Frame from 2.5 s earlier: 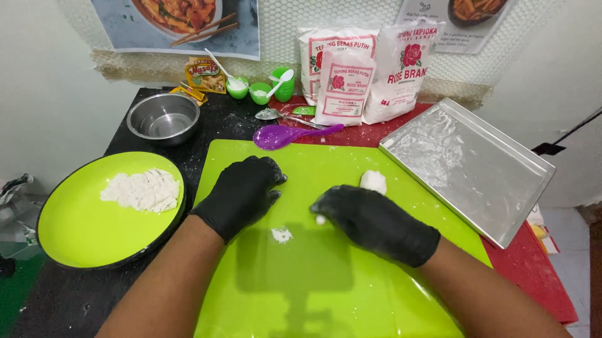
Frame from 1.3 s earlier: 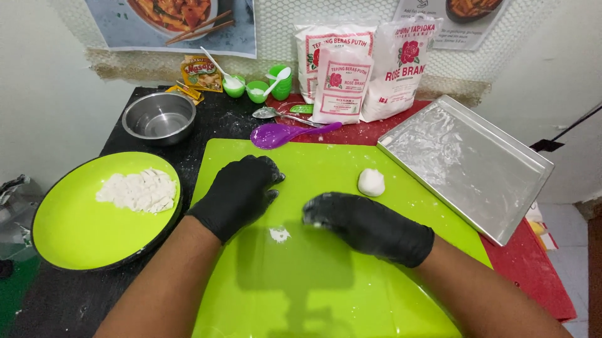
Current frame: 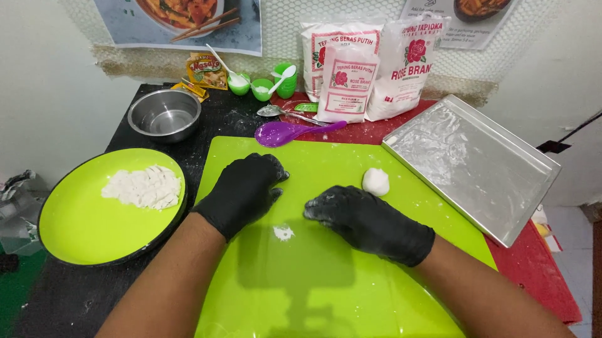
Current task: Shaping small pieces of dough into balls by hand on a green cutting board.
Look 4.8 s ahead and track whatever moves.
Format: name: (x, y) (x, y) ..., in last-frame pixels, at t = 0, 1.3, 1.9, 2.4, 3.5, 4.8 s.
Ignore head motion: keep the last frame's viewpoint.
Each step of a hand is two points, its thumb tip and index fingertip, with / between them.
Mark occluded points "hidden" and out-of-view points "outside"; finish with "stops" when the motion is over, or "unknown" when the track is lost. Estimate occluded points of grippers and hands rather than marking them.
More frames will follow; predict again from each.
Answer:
small white dough piece: hidden (376, 264) (318, 232) (319, 229) stops
right hand: (322, 220)/(306, 218) (368, 268)/(371, 258) (316, 234)/(315, 229) stops

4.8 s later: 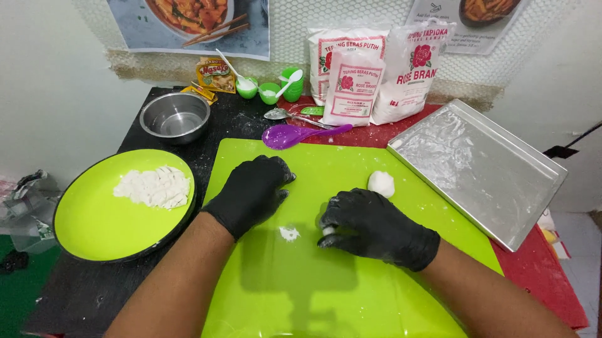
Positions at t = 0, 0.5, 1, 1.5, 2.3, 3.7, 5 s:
small white dough piece: (328, 231) (325, 230) hidden hidden (328, 231) (317, 223) (290, 229)
left hand: (286, 191)/(288, 180) (286, 191)/(290, 180) (286, 191)/(289, 180) (286, 191)/(290, 178) (285, 191)/(289, 180) (286, 192)/(289, 179) (280, 208)/(289, 180)
right hand: (318, 237)/(322, 228) (317, 239)/(321, 225) (326, 223)/(314, 218) (322, 223)/(317, 218) (320, 239)/(324, 228) (328, 228)/(310, 220) (293, 225)/(284, 218)

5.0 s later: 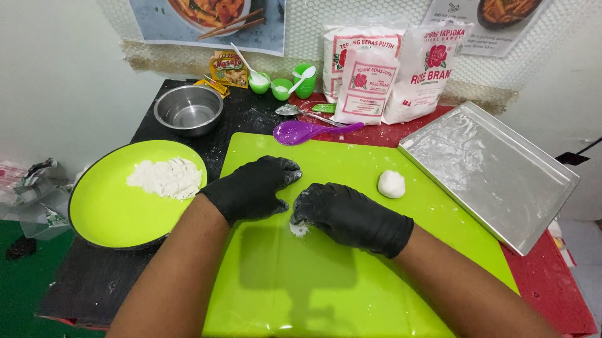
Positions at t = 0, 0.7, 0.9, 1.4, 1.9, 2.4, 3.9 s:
right hand: (303, 220)/(294, 213) (305, 219)/(301, 214) (305, 223)/(304, 218) (307, 220)/(308, 220) (302, 218)/(303, 217) (306, 220)/(304, 218) (311, 231)/(313, 228)

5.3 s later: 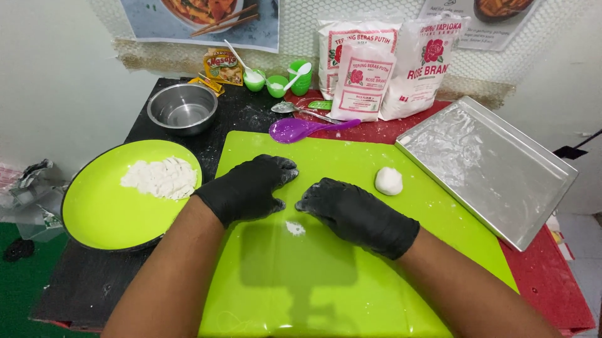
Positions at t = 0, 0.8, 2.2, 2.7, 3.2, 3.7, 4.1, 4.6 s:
small white dough piece: hidden (311, 217) (310, 242) (319, 242) (314, 241) (319, 211) (319, 205) (320, 203)
right hand: (311, 212)/(300, 210) (309, 220)/(313, 215) (310, 247)/(313, 241) (314, 240)/(316, 235) (314, 242)/(313, 234) (313, 215)/(314, 209) (317, 210)/(321, 208) (321, 212)/(312, 207)

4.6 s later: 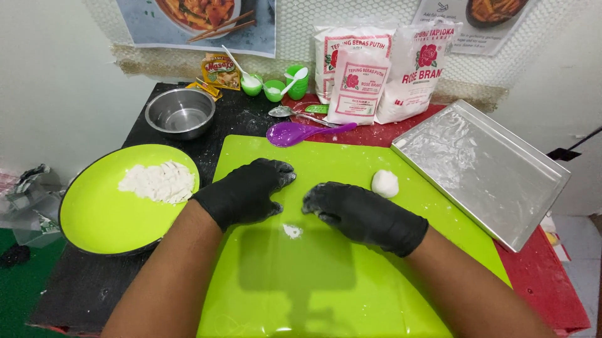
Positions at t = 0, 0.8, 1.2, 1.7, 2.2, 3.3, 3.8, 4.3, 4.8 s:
right hand: (318, 215)/(309, 209) (312, 209)/(312, 201) (311, 209)/(310, 208) (309, 214)/(305, 210) (305, 186)/(296, 179) (323, 199)/(319, 196) (326, 207)/(328, 206) (326, 211)/(323, 209) (319, 211)/(319, 209)

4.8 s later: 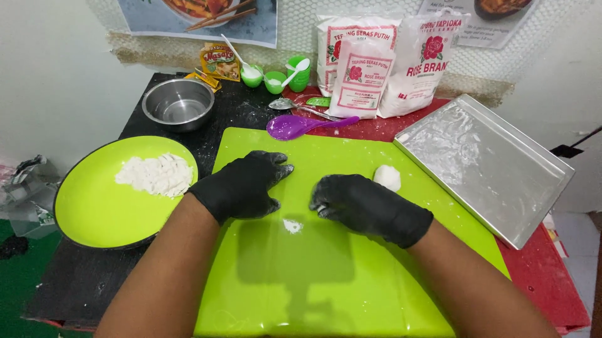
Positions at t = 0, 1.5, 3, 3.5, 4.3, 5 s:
small white dough piece: hidden hidden (355, 191) (340, 213) (326, 202) (344, 225)
left hand: (282, 203)/(291, 168) (281, 202)/(291, 169) (348, 189)/(343, 183) (304, 188)/(305, 175) stops
right hand: (319, 206)/(319, 204) (321, 211)/(317, 206) (347, 198)/(348, 179) (347, 228)/(341, 211) (323, 239)/(317, 185) (353, 250)/(344, 221)

